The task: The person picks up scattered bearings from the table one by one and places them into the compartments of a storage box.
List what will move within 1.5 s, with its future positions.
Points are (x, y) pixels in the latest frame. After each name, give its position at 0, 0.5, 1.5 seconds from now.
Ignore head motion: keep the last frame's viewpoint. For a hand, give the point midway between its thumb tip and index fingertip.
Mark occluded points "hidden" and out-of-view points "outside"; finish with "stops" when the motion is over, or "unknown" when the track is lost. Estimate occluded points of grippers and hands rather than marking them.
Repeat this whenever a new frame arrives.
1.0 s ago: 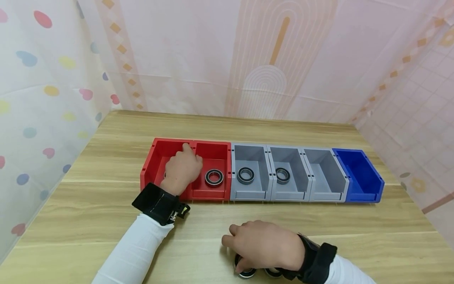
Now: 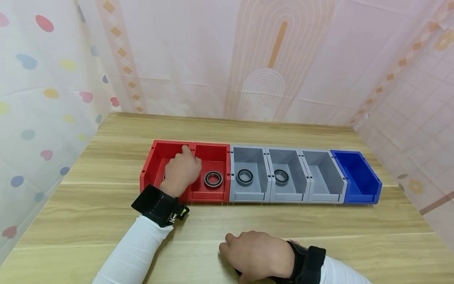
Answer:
steel ball bearing with black seal: (244, 267) (240, 258) (252, 210)
right hand: (224, 267) (222, 259) (236, 215)

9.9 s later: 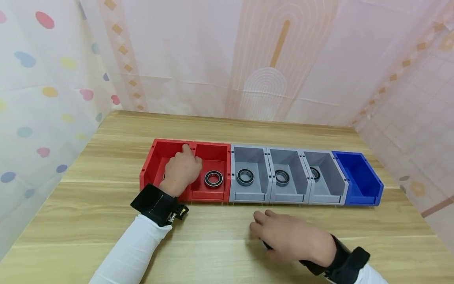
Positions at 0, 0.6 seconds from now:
steel ball bearing with black seal: (270, 244) (280, 206)
right hand: (252, 242) (260, 207)

